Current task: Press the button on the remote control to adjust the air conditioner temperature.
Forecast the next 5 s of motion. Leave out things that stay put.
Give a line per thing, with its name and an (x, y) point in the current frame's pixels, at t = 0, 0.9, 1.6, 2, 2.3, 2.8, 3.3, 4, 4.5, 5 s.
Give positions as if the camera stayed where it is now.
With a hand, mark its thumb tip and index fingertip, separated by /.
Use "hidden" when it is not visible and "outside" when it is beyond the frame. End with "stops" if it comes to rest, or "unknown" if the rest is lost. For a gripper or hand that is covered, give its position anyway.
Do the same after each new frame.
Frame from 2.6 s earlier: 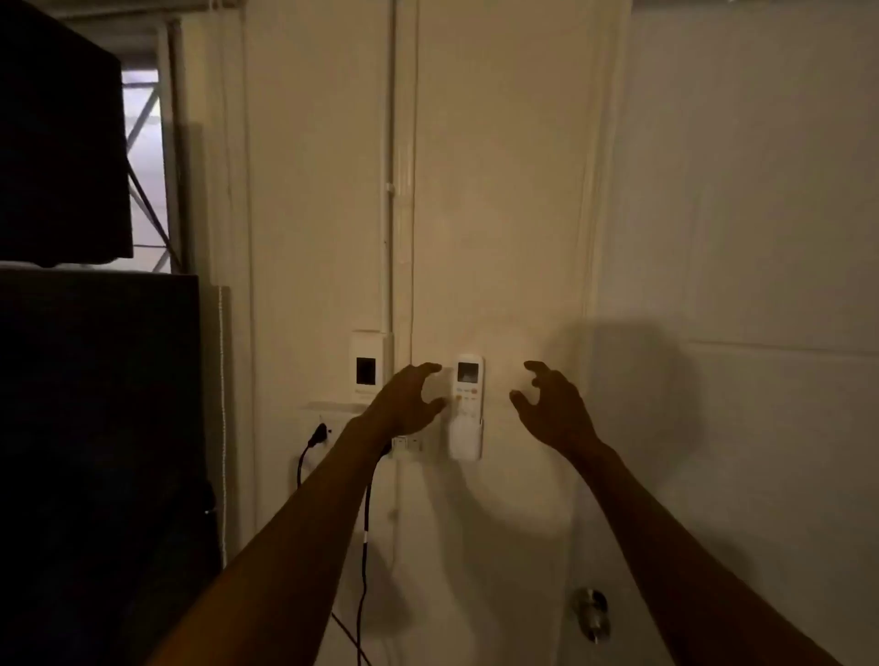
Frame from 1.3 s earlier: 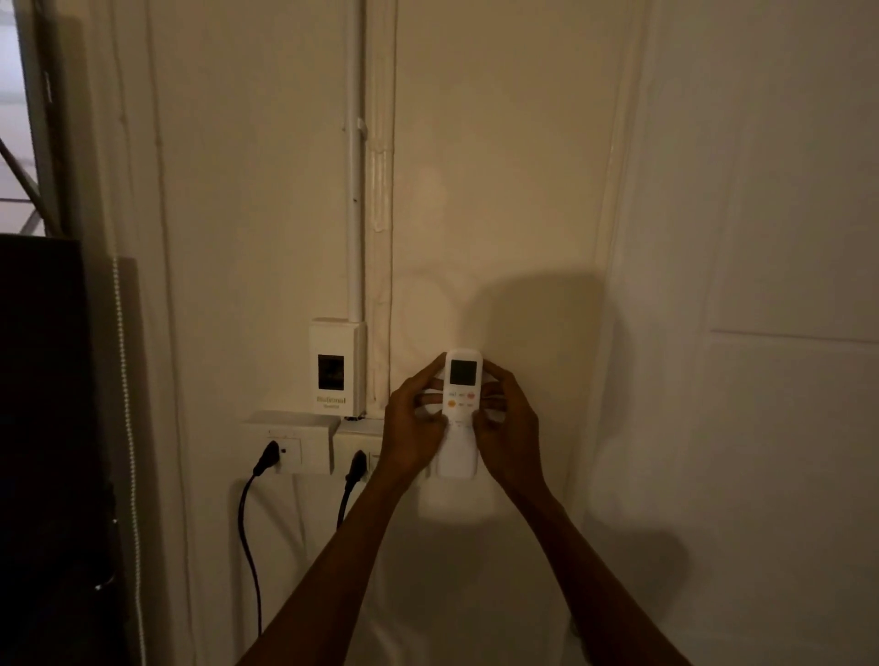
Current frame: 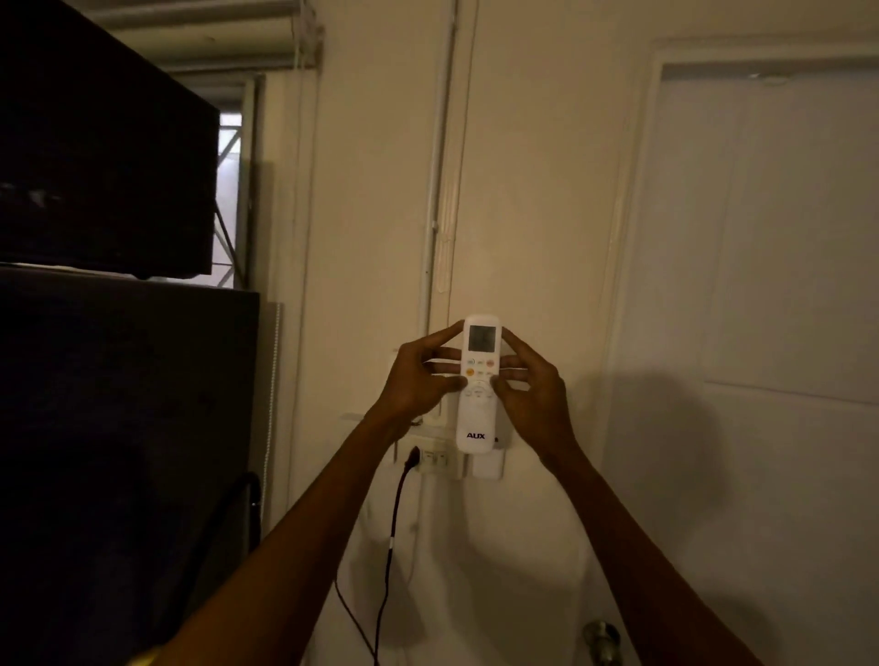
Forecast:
white air conditioner remote control: (479, 384) (145, 403) hidden hidden hidden hidden hidden hidden hidden hidden
left hand: (469, 385)/(465, 324) (102, 395)/(111, 255) unknown
right hand: (490, 376)/(506, 329) (156, 376)/(207, 259) unknown

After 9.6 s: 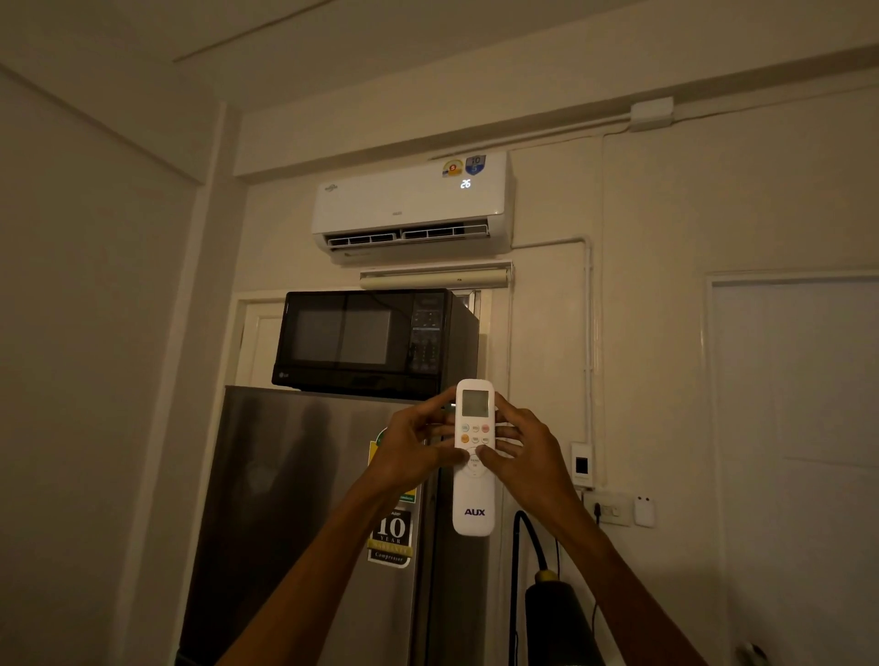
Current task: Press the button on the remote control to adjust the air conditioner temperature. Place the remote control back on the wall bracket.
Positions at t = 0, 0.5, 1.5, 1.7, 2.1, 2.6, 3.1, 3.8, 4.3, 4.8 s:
white air conditioner remote control: (474, 457) (486, 447) (505, 403) (505, 403) (509, 399) (516, 397) (551, 403) (648, 431) (658, 448) (646, 464)
left hand: (464, 452)/(458, 390) (473, 441)/(469, 383) (495, 396)/(490, 336) (496, 395)/(491, 337) (502, 392)/(495, 337) (508, 394)/(502, 339) (545, 400)/(538, 352) (646, 430)/(635, 387) (654, 449)/(646, 413) (643, 463)/(634, 433)
right hand: (476, 446)/(494, 395) (486, 436)/(505, 383) (506, 392)/(524, 344) (506, 391)/(524, 345) (509, 389)/(525, 347) (517, 388)/(531, 347) (551, 395)/(564, 363) (648, 425)/(656, 392) (656, 442)/(665, 420) (647, 456)/(655, 437)

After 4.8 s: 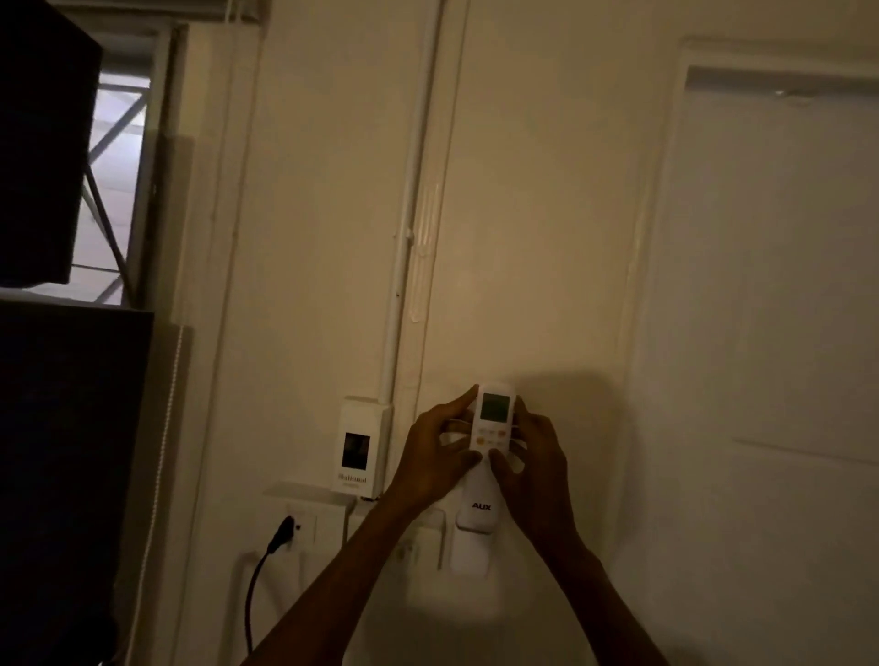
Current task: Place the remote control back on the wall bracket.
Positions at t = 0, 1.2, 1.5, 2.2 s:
white air conditioner remote control: (486, 457) (476, 504) (475, 505) (477, 520)
left hand: (480, 455)/(474, 387) (467, 511)/(463, 447) (465, 515)/(460, 448) (456, 507)/(445, 454)
right hand: (492, 442)/(514, 399) (484, 499)/(501, 458) (490, 502)/(499, 464) (496, 537)/(529, 476)

